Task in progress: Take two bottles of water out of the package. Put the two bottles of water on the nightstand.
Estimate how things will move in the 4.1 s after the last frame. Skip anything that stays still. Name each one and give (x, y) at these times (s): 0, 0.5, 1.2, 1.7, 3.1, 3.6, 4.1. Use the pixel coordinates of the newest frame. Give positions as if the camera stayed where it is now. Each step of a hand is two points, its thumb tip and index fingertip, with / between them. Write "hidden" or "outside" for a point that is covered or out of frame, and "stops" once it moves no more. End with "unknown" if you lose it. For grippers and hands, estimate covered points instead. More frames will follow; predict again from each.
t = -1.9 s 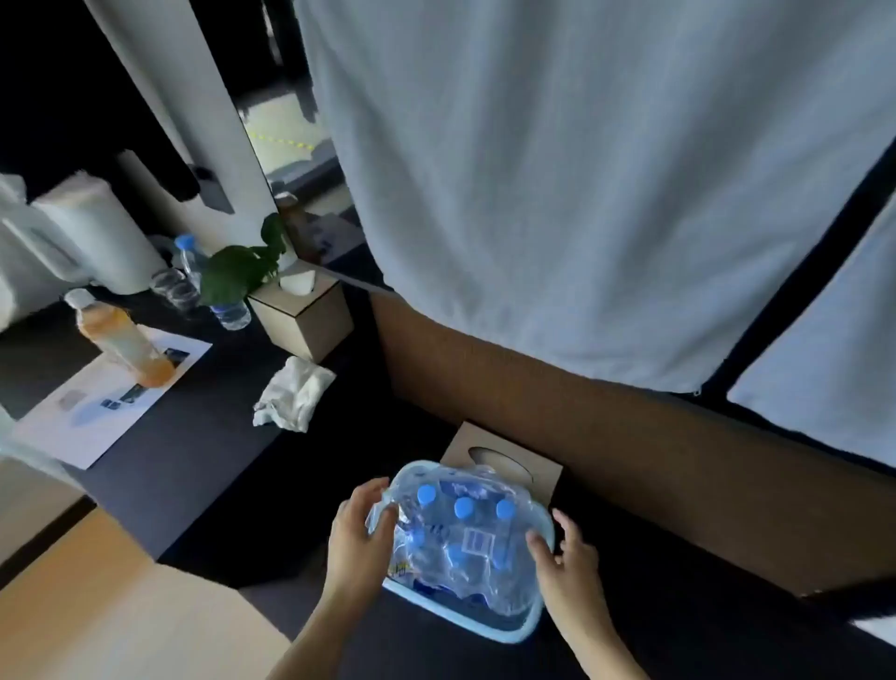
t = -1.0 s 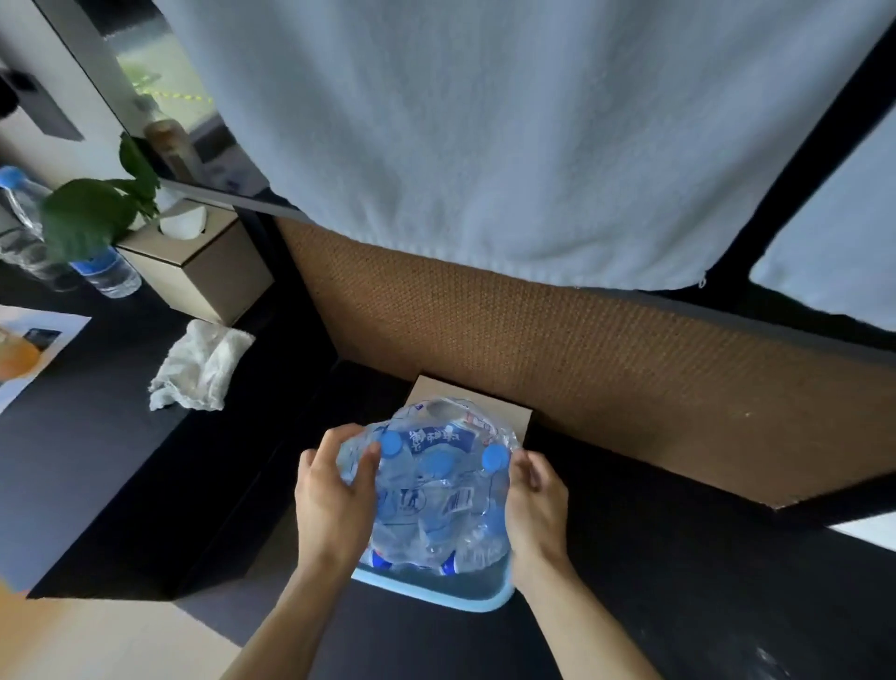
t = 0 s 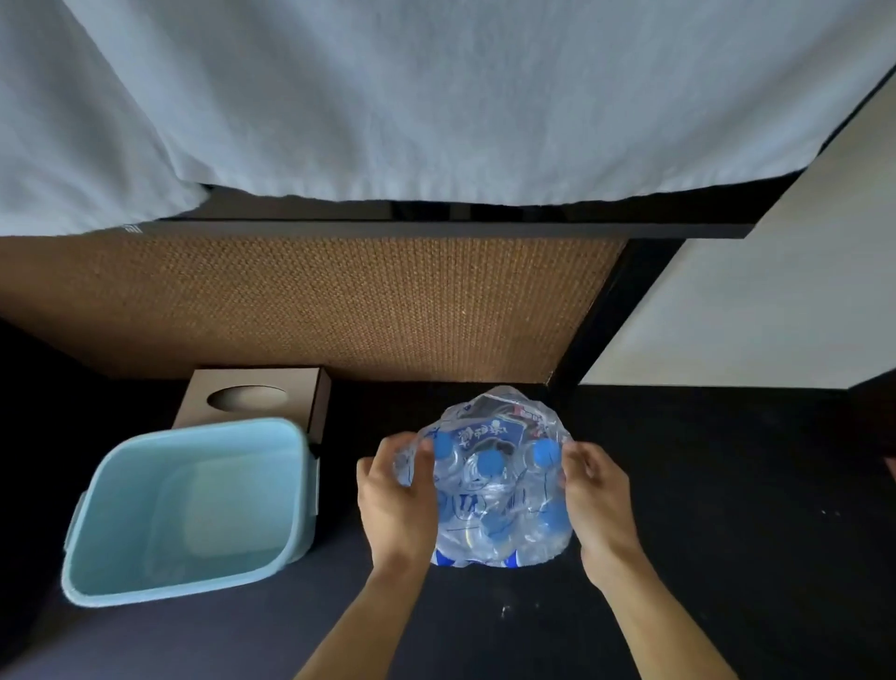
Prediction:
plastic-wrapped pack of water bottles: (493, 484) (493, 495) (490, 513) (490, 513) hidden hidden hidden
blue-capped water bottle: (445, 463) (445, 486) (444, 476) (469, 417) hidden hidden hidden
blue-capped water bottle: (490, 480) (494, 493) (481, 480) (547, 438) hidden hidden hidden
blue-capped water bottle: (447, 519) (445, 537) (440, 537) (440, 537) hidden hidden hidden
left hand: (426, 440)/(425, 435) (414, 458)/(414, 445) (462, 491)/(443, 436) (499, 414)/(479, 368) unknown
right hand: (565, 441)/(551, 450) (570, 462)/(551, 470) (463, 495)/(491, 468) (529, 438)/(538, 401) unknown

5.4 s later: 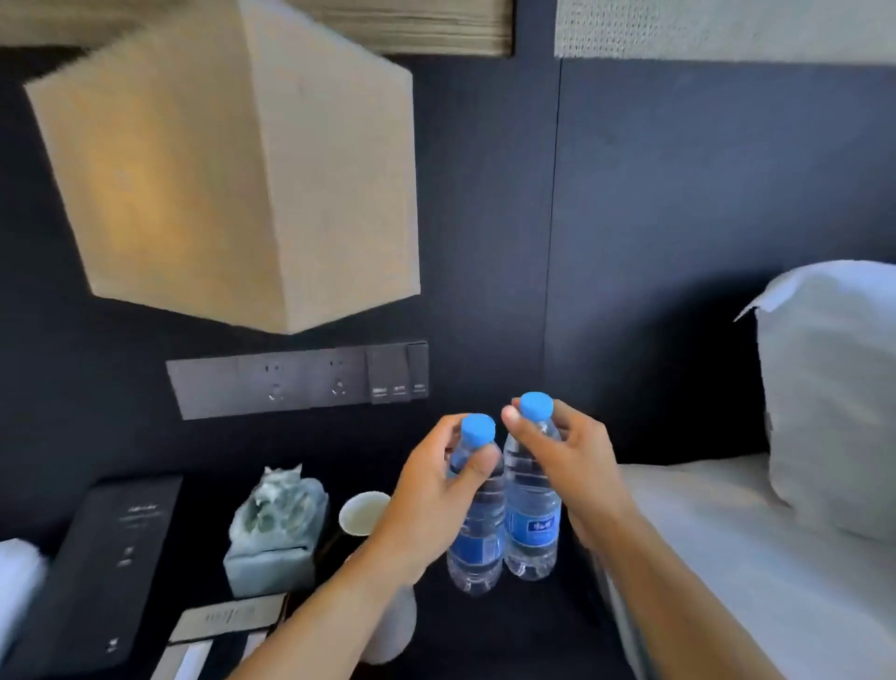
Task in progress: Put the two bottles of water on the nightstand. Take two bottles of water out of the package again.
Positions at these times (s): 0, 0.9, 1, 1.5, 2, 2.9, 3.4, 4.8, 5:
blue-capped water bottle: (476, 509) (454, 475) (454, 474) (450, 476) (448, 479) (444, 476) stops
blue-capped water bottle: (532, 491) (496, 468) (498, 467) (492, 469) (490, 470) (486, 467) (483, 466) stops
left hand: (498, 445)/(492, 425) (455, 452)/(462, 421) (456, 453)/(457, 423) (461, 451)/(455, 419) (459, 448)/(450, 419) (468, 455)/(438, 413) (461, 456)/(433, 413) (467, 445)/(443, 417) (581, 372)/(584, 359)
right hand: (502, 411)/(509, 424) (476, 442)/(496, 412) (478, 445)/(496, 412) (484, 448)/(493, 420) (488, 447)/(489, 417) (476, 463)/(485, 414) (480, 461)/(483, 410) (483, 445)/(503, 415) (591, 371)/(597, 364)

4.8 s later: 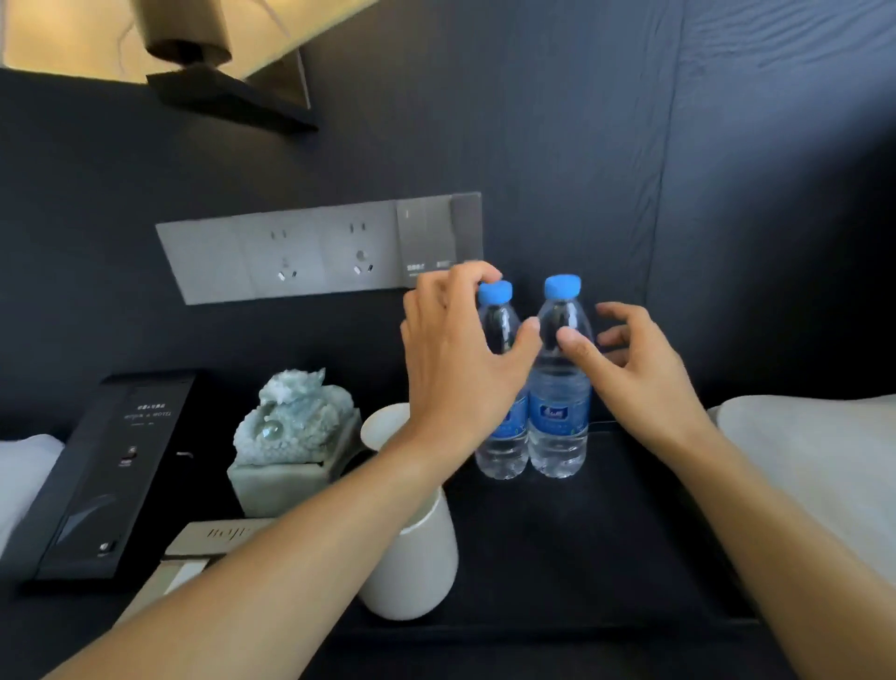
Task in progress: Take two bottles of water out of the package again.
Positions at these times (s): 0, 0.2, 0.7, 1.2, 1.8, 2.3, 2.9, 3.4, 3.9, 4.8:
left hand: (537, 323)/(500, 279) (756, 170)/(766, 144) unknown
right hand: (562, 332)/(592, 301) (768, 187)/(774, 184) unknown

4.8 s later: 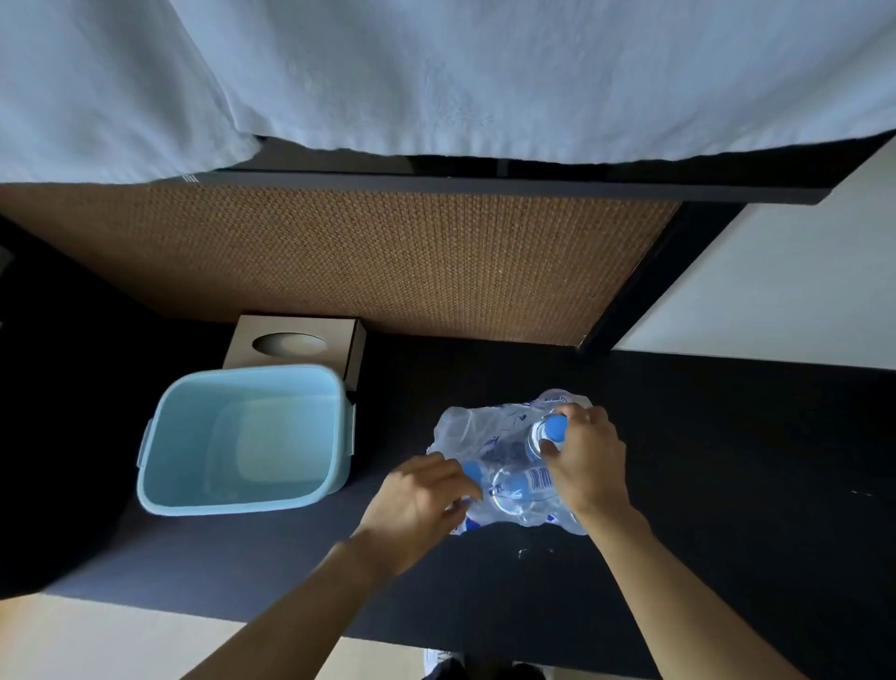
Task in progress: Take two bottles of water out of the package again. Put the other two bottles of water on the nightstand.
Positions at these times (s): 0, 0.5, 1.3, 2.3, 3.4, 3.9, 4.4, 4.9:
blue-capped water bottle: (472, 482) (470, 474) (483, 440) hidden hidden hidden hidden hidden
blue-capped water bottle: (547, 442) (539, 444) (575, 409) hidden hidden hidden hidden hidden
left hand: (464, 498)/(471, 497) (486, 484)/(469, 442) (513, 449)/(488, 410) unknown
right hand: (545, 439)/(558, 411) (524, 440)/(551, 413) (578, 386)/(582, 372) unknown

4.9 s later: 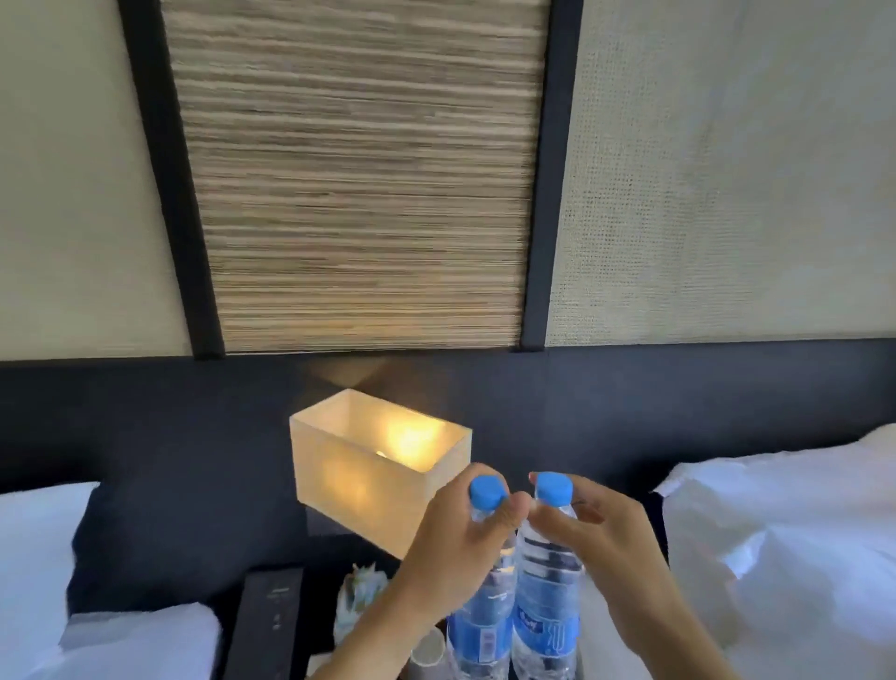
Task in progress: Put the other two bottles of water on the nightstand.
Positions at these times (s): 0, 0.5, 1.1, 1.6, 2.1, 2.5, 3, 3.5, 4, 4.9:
blue-capped water bottle: (482, 596) (472, 627) (472, 610) (468, 609) stops
blue-capped water bottle: (547, 589) (501, 623) (497, 605) (496, 602) (494, 604) (494, 606) (494, 604) (493, 603) (492, 605) (492, 611)
left hand: (527, 489)/(508, 504) (497, 585)/(483, 588) (484, 572)/(478, 563) (478, 572)/(467, 563) (483, 581)/(467, 568) (475, 589)/(468, 576) (471, 598)/(473, 574) (475, 593)/(469, 569) (473, 594)/(464, 568) (475, 596)/(458, 571)
right hand: (519, 508)/(526, 481) (489, 588)/(491, 576) (489, 570)/(491, 560) (494, 568)/(495, 560) (494, 574)/(493, 557) (489, 595)/(495, 559) (488, 592)/(498, 555) (487, 591)/(497, 556) (491, 598)/(496, 560) (487, 606)/(497, 565)

